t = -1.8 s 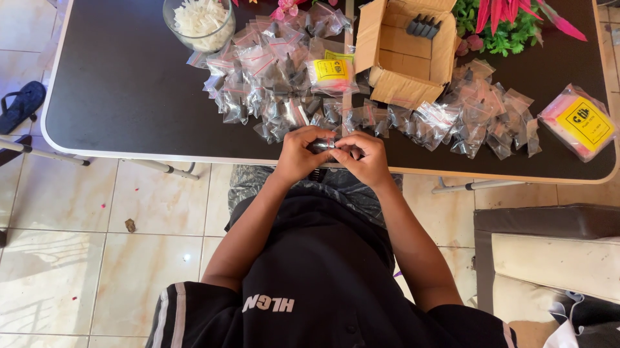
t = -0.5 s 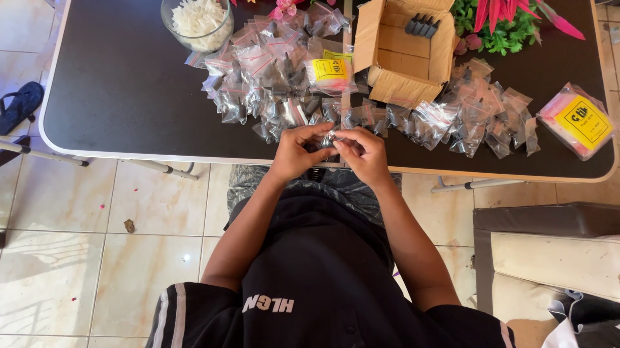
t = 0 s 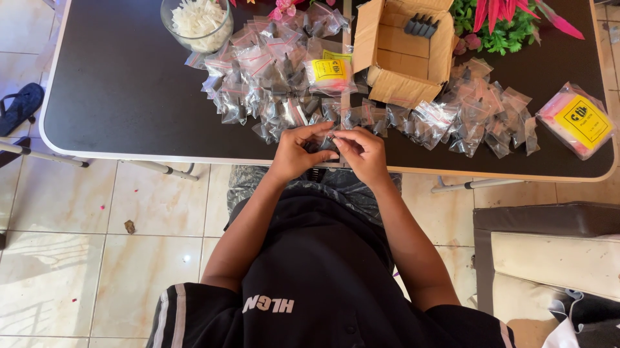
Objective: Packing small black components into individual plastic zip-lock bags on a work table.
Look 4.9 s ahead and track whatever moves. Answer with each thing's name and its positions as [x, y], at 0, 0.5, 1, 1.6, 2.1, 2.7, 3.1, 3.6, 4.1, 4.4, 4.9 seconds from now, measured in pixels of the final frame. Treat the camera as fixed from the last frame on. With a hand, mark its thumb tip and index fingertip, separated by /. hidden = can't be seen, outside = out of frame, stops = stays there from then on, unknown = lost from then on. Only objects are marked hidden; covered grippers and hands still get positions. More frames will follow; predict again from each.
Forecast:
small clear zip bag with black component: [327, 141] [330, 136] [330, 137] [329, 138] [332, 135] [331, 133] [330, 132] [331, 132] [332, 132] [333, 127] [328, 124]
left hand: [337, 157]/[331, 122] [338, 154]/[332, 120] [335, 151]/[333, 122] [334, 148]/[331, 122] [336, 148]/[331, 120] [329, 140]/[323, 120] [332, 141]/[325, 114] [332, 143]/[328, 118] [335, 145]/[329, 119] [332, 139]/[326, 114] [333, 139]/[327, 117]
right hand: [336, 139]/[333, 132] [344, 133]/[341, 132] [346, 131]/[343, 132] [337, 138]/[336, 132] [347, 130]/[347, 129] [340, 136]/[346, 133] [340, 138]/[342, 136] [340, 134]/[341, 137] [342, 135]/[349, 128] [344, 133]/[346, 129] [346, 118]/[346, 116]

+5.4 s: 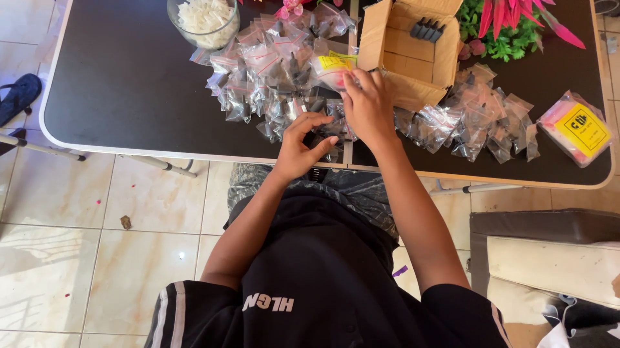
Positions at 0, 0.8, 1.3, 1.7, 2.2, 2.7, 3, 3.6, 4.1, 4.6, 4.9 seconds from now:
small clear zip bag: hidden [345, 87] [332, 137] [335, 138] [336, 135] [341, 134] [343, 139] [344, 140] [342, 134] stops
left hand: [336, 138]/[333, 118] [334, 136]/[332, 120] [331, 133]/[331, 125] [336, 139]/[335, 133] [328, 130]/[327, 126] [342, 142]/[333, 130] [348, 160]/[342, 149] [343, 149]/[346, 147] [339, 148]/[338, 145] stops
right hand: [347, 94]/[344, 78] [341, 86]/[354, 87] [330, 142]/[335, 139] [332, 144]/[335, 140] [342, 141]/[344, 128] [344, 142]/[351, 123] [336, 149]/[345, 129] [339, 151]/[345, 134] [338, 146]/[354, 142] [338, 141]/[339, 141] [343, 137]/[341, 139]

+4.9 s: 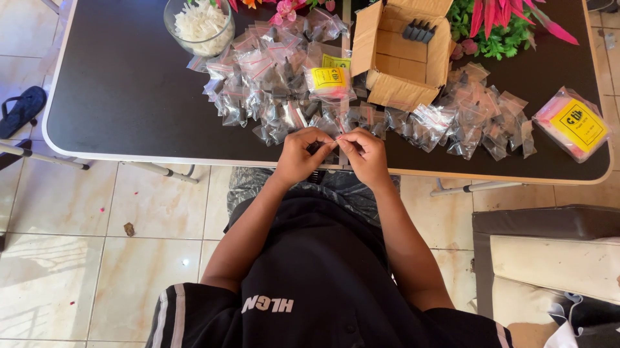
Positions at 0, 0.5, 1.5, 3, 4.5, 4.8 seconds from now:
small clear zip bag: [335, 132] [334, 131] [333, 142] [334, 147] [320, 135] [320, 136]
left hand: [334, 145]/[333, 143] [330, 142]/[329, 143] [331, 143]/[330, 134] [341, 157]/[341, 138] [333, 147]/[324, 121] [334, 147]/[326, 123]
right hand: [338, 138]/[336, 140] [335, 138]/[335, 140] [342, 149]/[341, 143] [335, 151]/[341, 144] [409, 19]/[417, 27] [419, 19]/[432, 14]

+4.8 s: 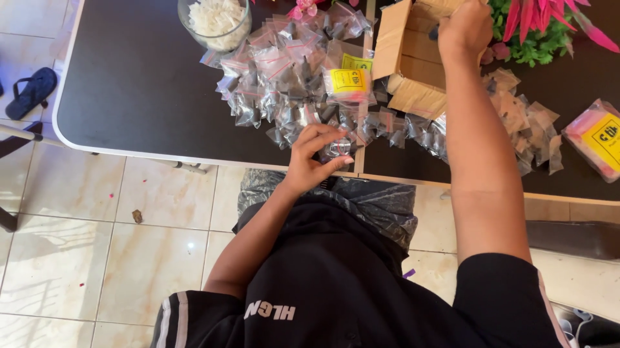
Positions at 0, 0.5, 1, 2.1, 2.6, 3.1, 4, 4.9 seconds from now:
small black component: [435, 33] [411, 56] [376, 92] [344, 154] [344, 155] [345, 149] stops
left hand: [351, 159]/[346, 134] [352, 162]/[344, 132] [353, 156]/[345, 130] [356, 162]/[349, 138] [350, 163]/[349, 136] [349, 157]/[347, 125] [341, 148]/[344, 123] [339, 139]/[334, 131]
right hand: [448, 18]/[463, 14] [442, 19]/[449, 20] [387, 87]/[389, 89] [353, 149]/[356, 145] [355, 155]/[359, 150] [351, 157]/[354, 154] [348, 157]/[352, 150] [348, 156]/[351, 148]

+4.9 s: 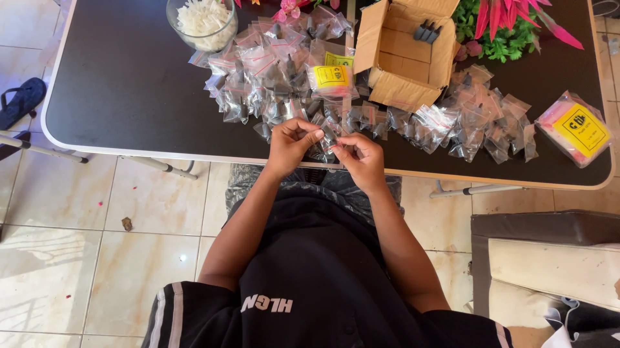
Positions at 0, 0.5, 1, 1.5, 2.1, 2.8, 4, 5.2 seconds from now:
left hand: [323, 132]/[319, 125] [323, 129]/[322, 123] [324, 132]/[318, 119] [328, 139]/[325, 122] [328, 140]/[323, 123] [333, 146]/[329, 123] [337, 149]/[337, 136] [330, 143]/[330, 138]
right hand: [333, 148]/[335, 140] [333, 147]/[336, 139] [335, 146]/[338, 138] [338, 146]/[343, 141] [342, 143]/[344, 142] [333, 148]/[336, 137] [343, 138]/[342, 140] [330, 146]/[333, 137]

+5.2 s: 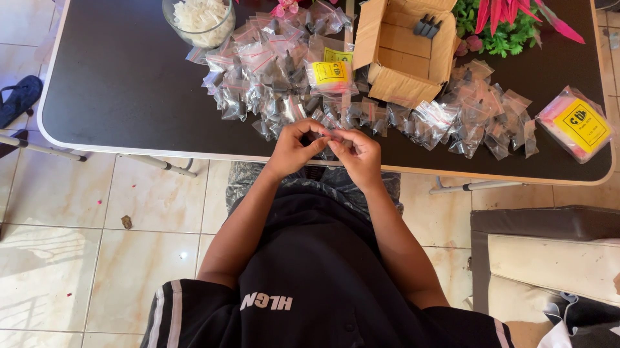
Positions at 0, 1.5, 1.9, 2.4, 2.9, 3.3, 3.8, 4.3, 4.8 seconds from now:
small clear zip bag: [328, 133] [338, 131] [352, 120] hidden hidden hidden hidden hidden hidden
small black component: hidden [335, 137] [352, 124] hidden hidden hidden hidden hidden hidden
small clear zip bag: hidden hidden hidden hidden hidden hidden [341, 87] [342, 115] [331, 127]
left hand: [330, 139]/[330, 135] [322, 127]/[320, 122] [322, 126]/[320, 120] [320, 123]/[319, 119] [319, 123]/[319, 119] [318, 123]/[319, 118] [319, 123]/[321, 119] [322, 124]/[321, 120] [327, 129]/[324, 129]
right hand: [330, 142]/[333, 133] [353, 131]/[347, 131] [363, 132]/[367, 116] [344, 99]/[333, 92] [334, 96]/[330, 83] [342, 78]/[340, 73] [339, 85]/[348, 85] [345, 106]/[356, 110] [328, 133]/[338, 136]

